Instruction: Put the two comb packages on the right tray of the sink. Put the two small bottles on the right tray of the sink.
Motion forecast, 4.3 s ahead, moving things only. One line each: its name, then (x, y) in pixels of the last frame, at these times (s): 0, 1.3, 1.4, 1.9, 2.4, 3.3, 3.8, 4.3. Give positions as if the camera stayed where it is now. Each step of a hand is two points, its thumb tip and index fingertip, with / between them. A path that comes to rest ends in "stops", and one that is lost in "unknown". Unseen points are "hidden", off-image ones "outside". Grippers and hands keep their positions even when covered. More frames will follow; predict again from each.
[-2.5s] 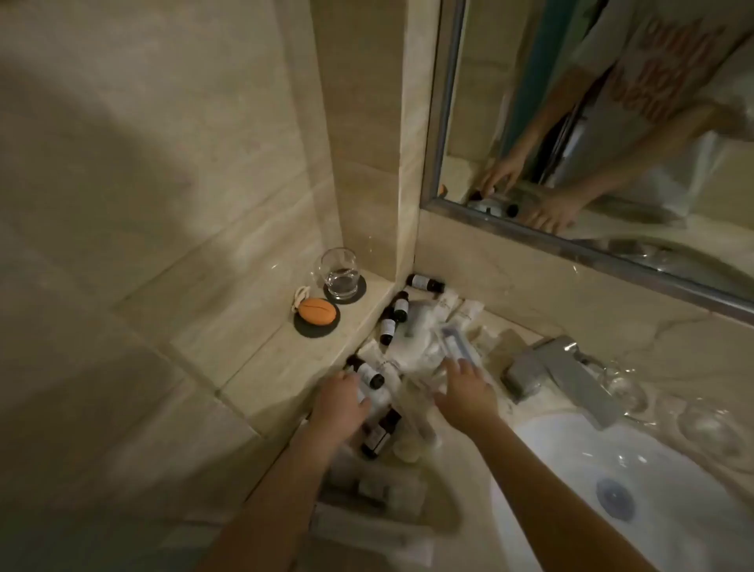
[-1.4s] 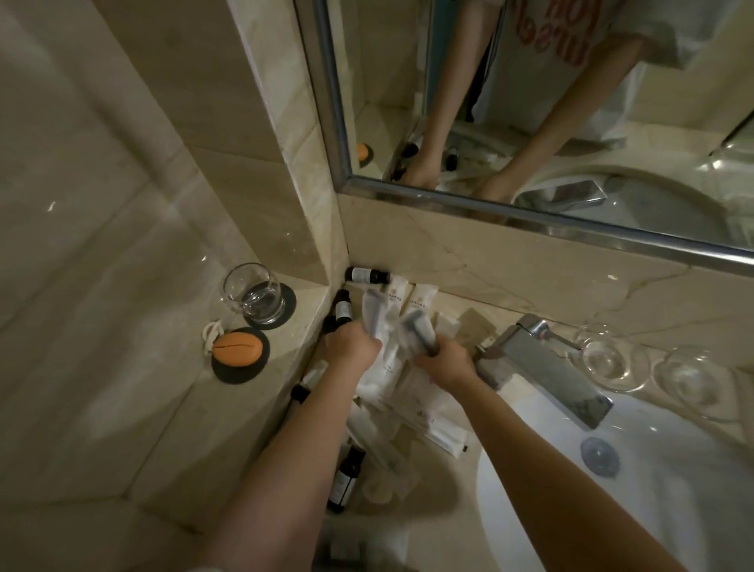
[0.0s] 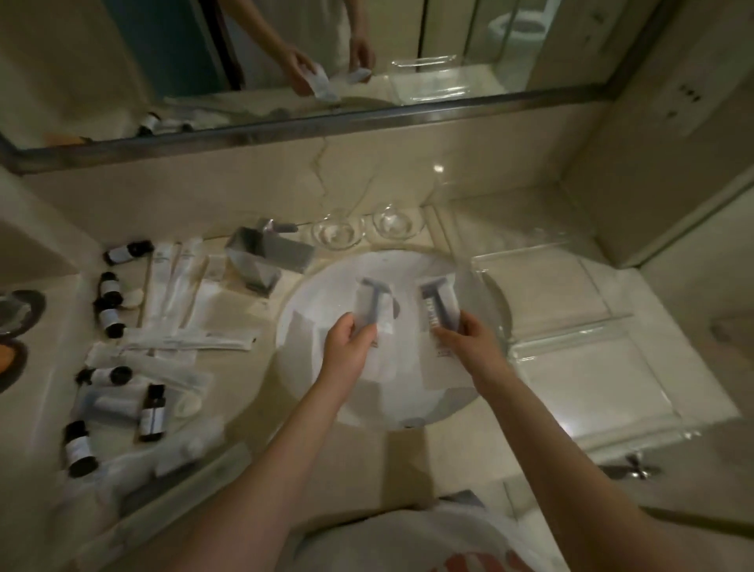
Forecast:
frosted comb package: (376, 311) (509, 217) (524, 216) (539, 216) stops
frosted comb package: (441, 311) (535, 219) (550, 218) (555, 215) (557, 215) (565, 210) stops
left hand: (374, 330)/(366, 339) (501, 224)/(502, 226) (514, 225)/(516, 222) (537, 227)/(520, 198) (542, 232)/(532, 203) (444, 301)/(430, 271) (253, 388)/(236, 359) (95, 448)/(73, 441)
right hand: (433, 332)/(437, 330) (547, 216)/(558, 204) (563, 214)/(574, 203) (567, 225)/(580, 212) (564, 234)/(573, 223) (486, 299)/(485, 282) (298, 380)/(287, 345) (177, 413)/(133, 394)

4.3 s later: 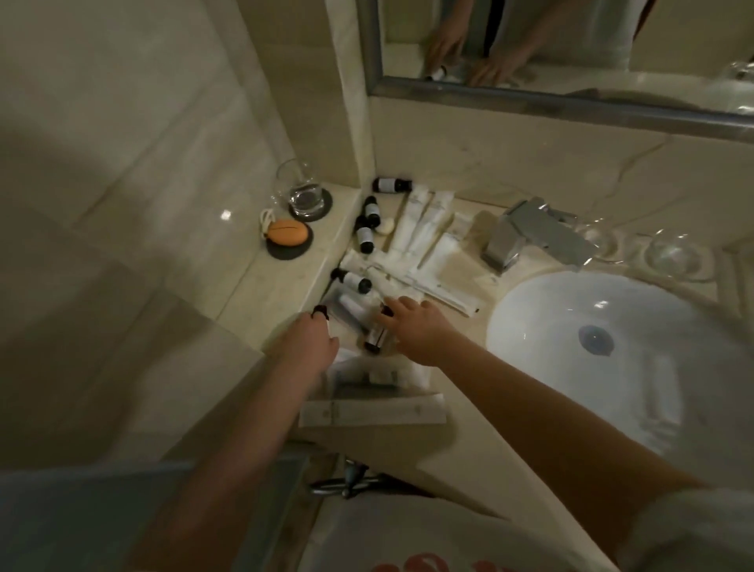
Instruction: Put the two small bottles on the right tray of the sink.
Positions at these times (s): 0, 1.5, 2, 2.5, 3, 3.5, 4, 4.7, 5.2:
small dark bottle with white label: (320, 318) (658, 282) outside outside outside outside outside outside outside
small dark bottle with white label: (378, 331) outside outside outside outside outside outside outside outside
left hand: (337, 337)/(322, 322) (690, 284)/(678, 282) outside outside outside outside outside outside outside
right hand: (398, 342)/(373, 309) outside outside outside outside outside outside outside outside

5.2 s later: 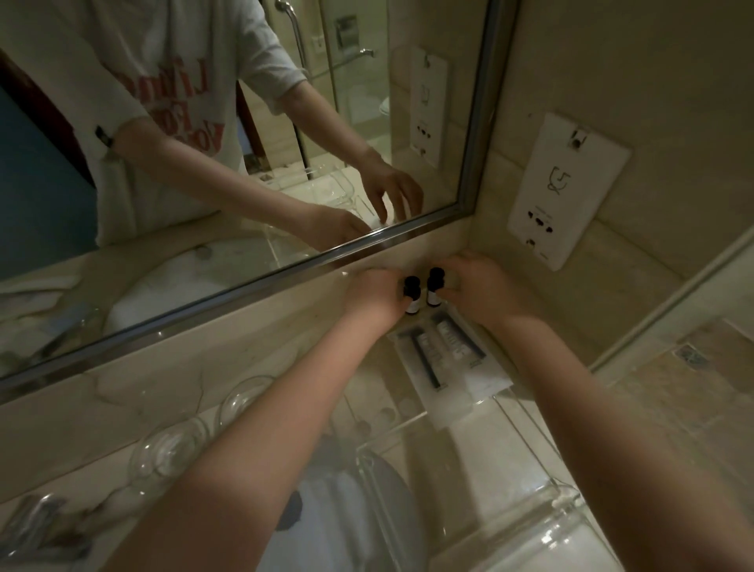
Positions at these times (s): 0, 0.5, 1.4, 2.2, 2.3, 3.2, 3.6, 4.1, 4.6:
small dark bottle with white label: outside outside outside outside outside outside outside outside (254, 416)
small dark bottle with white label: outside outside outside outside outside outside outside (227, 518) (367, 360)
left hand: (407, 291)/(401, 278) (356, 389)/(334, 353) outside outside outside outside outside outside (260, 425)/(254, 398)
right hand: (440, 288)/(434, 263) (429, 391)/(429, 352) outside outside outside outside outside (197, 563)/outside (351, 378)/(360, 368)

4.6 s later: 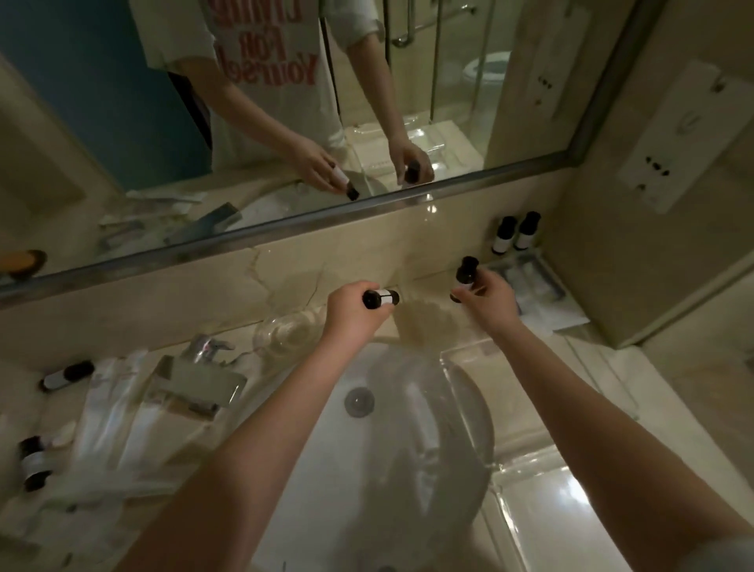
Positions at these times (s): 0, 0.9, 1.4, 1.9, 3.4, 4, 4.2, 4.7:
small dark bottle with white label: (379, 298) (406, 277) (401, 275) (408, 267) (426, 248) (465, 234) (467, 233) (462, 240)
small dark bottle with white label: (464, 278) (461, 268) (460, 270) (465, 269) hidden (479, 246) stops
left hand: (386, 303)/(379, 286) (403, 283)/(398, 268) (399, 281)/(394, 268) (408, 274)/(403, 262) (417, 250)/(415, 250) (425, 301)/(415, 280) (427, 312)/(418, 298) (427, 312)/(419, 297)
right hand: (453, 287)/(459, 282) (460, 264)/(461, 261) (462, 267)/(458, 264) (465, 267)/(461, 260) (447, 250)/(437, 236) (468, 229)/(454, 218) (475, 227)/(461, 222) (466, 233)/(454, 227)

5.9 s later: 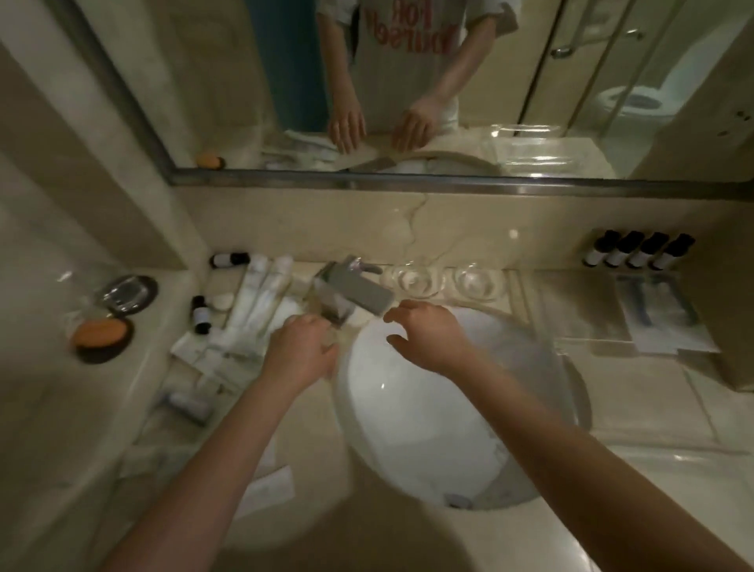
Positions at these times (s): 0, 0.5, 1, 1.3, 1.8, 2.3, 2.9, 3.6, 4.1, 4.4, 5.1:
small dark bottle with white label: (200, 315) (200, 315) (195, 301) (206, 303) (200, 299) (207, 287) (379, 294) (529, 259) (518, 263) (520, 256) (554, 266)
small dark bottle with white label: (229, 259) (229, 259) (231, 263) (226, 269) (235, 268) (271, 272) (451, 302) (580, 274) (566, 268) (569, 266) (583, 265)
left hand: (337, 344)/(329, 328) (197, 338)/(188, 332) (199, 316)/(196, 297) (203, 312)/(197, 305) (206, 305)/(193, 296) (216, 290)/(199, 281) (393, 303)/(380, 286) (542, 270)/(532, 253) (530, 272)/(522, 258) (533, 262)/(526, 250) (564, 266)/(566, 255)
right hand: (388, 332)/(384, 313) (251, 316)/(249, 299) (236, 270)/(230, 246) (230, 265)/(225, 258) (235, 265)/(240, 268) (263, 279)/(272, 270) (457, 317)/(461, 305) (599, 271)/(603, 269) (581, 258)/(574, 249) (580, 254)/(592, 253) (592, 254)/(596, 253)

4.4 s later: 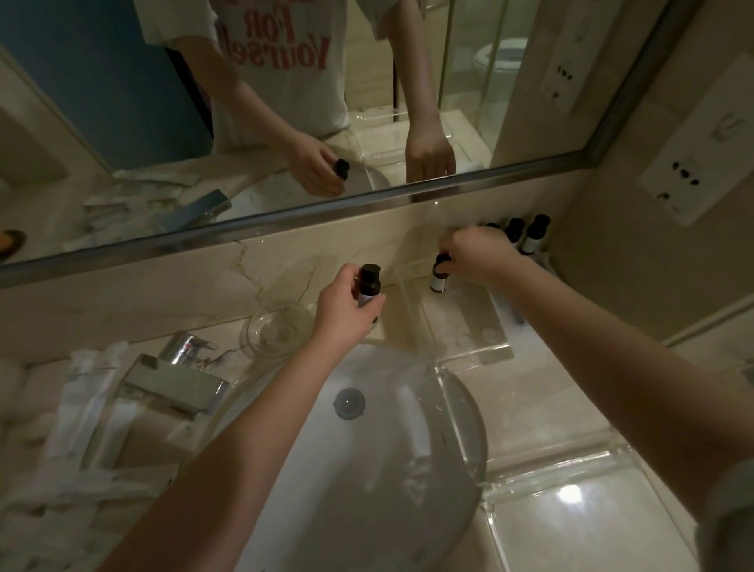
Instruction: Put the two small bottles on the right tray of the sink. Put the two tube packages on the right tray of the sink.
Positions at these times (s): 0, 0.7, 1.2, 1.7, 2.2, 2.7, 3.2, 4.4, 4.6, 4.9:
small dark bottle with white label: (368, 288) (420, 280) (428, 284) (418, 255) (415, 259) (416, 258) (413, 258) (413, 258) (413, 258) hidden
small dark bottle with white label: (439, 274) (455, 268) (455, 268) (445, 246) (441, 253) (439, 252) (439, 255) (439, 255) (439, 255) hidden
left hand: (380, 294)/(370, 281) (427, 281)/(428, 266) (442, 280)/(426, 261) (413, 244)/(416, 238) (409, 248)/(417, 250) (412, 248)/(417, 247) (391, 250)/(390, 231) (10, 556)/outside outside outside
right hand: (439, 263)/(453, 258) (452, 261)/(458, 256) (453, 263)/(449, 252) (445, 236)/(446, 232) (439, 243)/(438, 237) (437, 245)/(436, 237) (448, 247)/(446, 235) (117, 518)/(127, 475) (93, 533)/(109, 477) (89, 511)/(109, 465)

